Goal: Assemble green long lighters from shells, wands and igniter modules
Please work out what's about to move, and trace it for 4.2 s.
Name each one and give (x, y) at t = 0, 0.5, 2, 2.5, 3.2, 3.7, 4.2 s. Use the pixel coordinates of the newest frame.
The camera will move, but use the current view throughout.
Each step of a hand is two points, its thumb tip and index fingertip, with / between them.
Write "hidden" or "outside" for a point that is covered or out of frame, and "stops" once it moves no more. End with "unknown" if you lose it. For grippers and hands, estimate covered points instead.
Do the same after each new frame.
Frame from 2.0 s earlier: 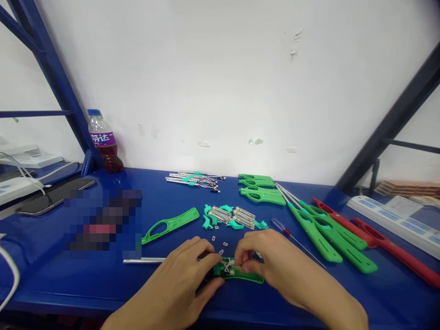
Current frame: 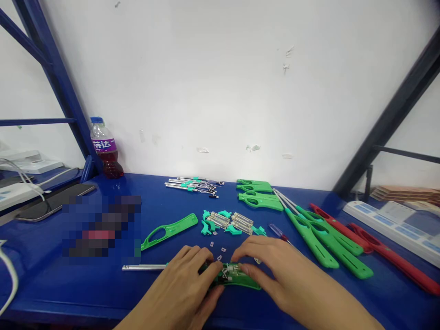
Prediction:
green lighter body with metal wand: (225, 274) (219, 277) (219, 277) (219, 277) (215, 283) stops
green shell cover half: (172, 230) (173, 229) (221, 240) (222, 247) (224, 272) stops
left hand: (214, 285)/(223, 279) (158, 236)/(157, 212) (180, 249)/(192, 232) (188, 248)/(203, 239) (186, 271)/(204, 266) stops
right hand: (242, 265)/(229, 267) (251, 239)/(238, 239) (244, 238)/(236, 231) (235, 255)/(215, 240) (236, 288)/(225, 266) (232, 292)/(222, 267) (236, 285)/(227, 271)

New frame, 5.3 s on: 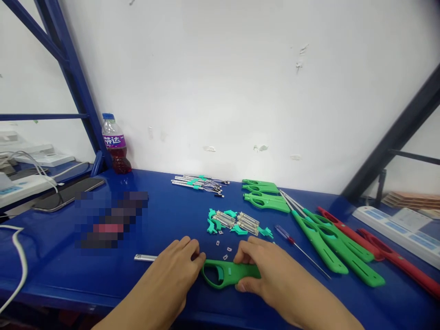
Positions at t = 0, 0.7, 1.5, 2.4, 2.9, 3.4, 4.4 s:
green lighter body with metal wand: (223, 280) (222, 258) (231, 251) (222, 256) (216, 264) (217, 261) (224, 258)
green shell cover half: (231, 272) (230, 255) (244, 249) (235, 252) (229, 260) (229, 258) (235, 255)
left hand: (177, 270)/(203, 263) (185, 249)/(199, 248) (196, 241)/(205, 239) (182, 244)/(194, 250) (190, 272)/(221, 252) (204, 261)/(212, 252) (208, 261)/(225, 237)
right hand: (242, 287)/(238, 271) (234, 265)/(246, 276) (249, 255)/(249, 255) (235, 249)/(236, 254) (229, 273)/(221, 260) (237, 260)/(231, 251) (227, 259)/(228, 262)

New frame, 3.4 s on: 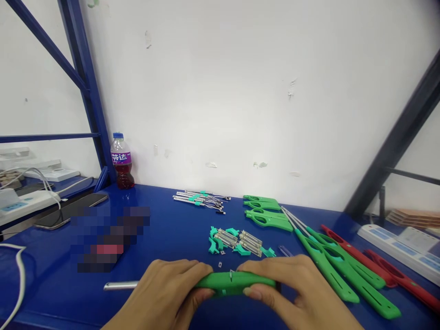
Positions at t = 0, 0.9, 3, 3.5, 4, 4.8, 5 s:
green lighter body with metal wand: (221, 286) (228, 283) hidden hidden hidden (231, 316) (230, 317)
green shell cover half: (233, 282) (240, 279) hidden hidden hidden (240, 313) (239, 314)
screwdriver with purple and red handle: (289, 255) (289, 255) (267, 233) (248, 235) (246, 236) hidden hidden
left hand: (208, 286)/(215, 275) (212, 286)/(229, 259) unknown
right hand: (242, 285)/(235, 274) (232, 283)/(232, 287) (274, 220)/(274, 220) (250, 225)/(251, 227) (248, 226)/(249, 229) (232, 259)/(224, 254) (231, 258)/(224, 257)

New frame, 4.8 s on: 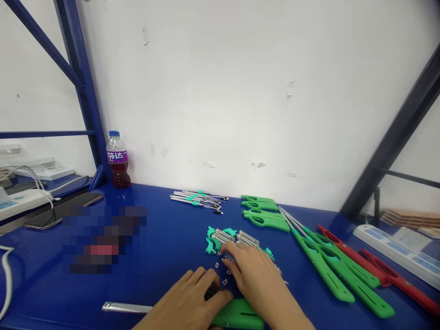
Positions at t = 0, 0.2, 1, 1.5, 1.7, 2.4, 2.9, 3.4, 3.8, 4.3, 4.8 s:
green lighter body with metal wand: (227, 317) (226, 318) (226, 317) (220, 299) (215, 287) (222, 309) stops
green shell cover half: (236, 314) (236, 315) (235, 313) (229, 296) (224, 284) (232, 306) stops
screwdriver with purple and red handle: hidden hidden hidden (253, 258) (265, 267) (268, 285) (265, 284) (263, 286) (264, 285) (306, 255) (272, 260)
tiny metal screw: hidden hidden hidden hidden (245, 271) (251, 301) stops
left hand: outside/(231, 298) outside/(232, 300) (212, 328)/(231, 299) (201, 309)/(226, 285) (199, 297)/(223, 275) (201, 317)/(230, 291) (200, 321)/(229, 294) (199, 318)/(229, 295) (200, 318)/(228, 295) (202, 318)/(230, 292) (204, 317)/(231, 295)
right hand: (229, 259)/(221, 254) (228, 258)/(221, 258) (228, 259)/(225, 261) (241, 259)/(242, 267) (250, 265)/(251, 275) (255, 293)/(261, 307) (256, 290)/(262, 305) (253, 287)/(259, 305) (253, 290)/(258, 305) (295, 234)/(304, 282) (268, 231)/(287, 268)

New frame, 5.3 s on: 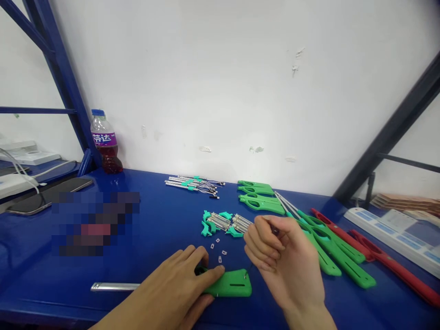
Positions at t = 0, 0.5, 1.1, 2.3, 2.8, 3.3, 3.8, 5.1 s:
screwdriver with purple and red handle: (267, 243) (264, 244) (261, 244) (253, 249) (258, 250) (259, 259) (261, 262) (257, 246)
right hand: (264, 215)/(283, 251) (257, 217)/(275, 251) (253, 216)/(272, 251) (250, 219)/(239, 242) (261, 230)/(249, 227) (268, 243)/(253, 237) (254, 237)/(260, 252) (256, 224)/(248, 226)

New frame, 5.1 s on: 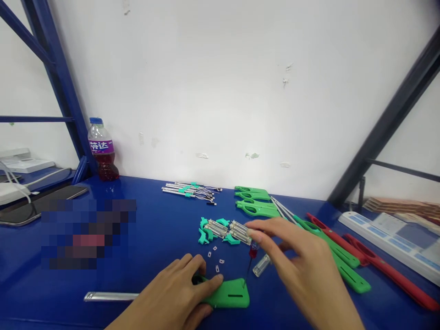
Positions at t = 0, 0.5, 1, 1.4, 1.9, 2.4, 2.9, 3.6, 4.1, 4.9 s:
screwdriver with purple and red handle: (253, 253) (255, 253) (254, 261) (254, 259) (257, 267) (255, 262) (258, 266) (257, 269) (254, 267) hidden
right hand: (252, 230)/(245, 233) (258, 231)/(246, 233) (259, 249)/(243, 242) (263, 246)/(245, 237) (248, 251)/(261, 255) (263, 249)/(249, 241) (252, 245)/(256, 254) (251, 251)/(250, 255) (252, 250)/(252, 263) unknown

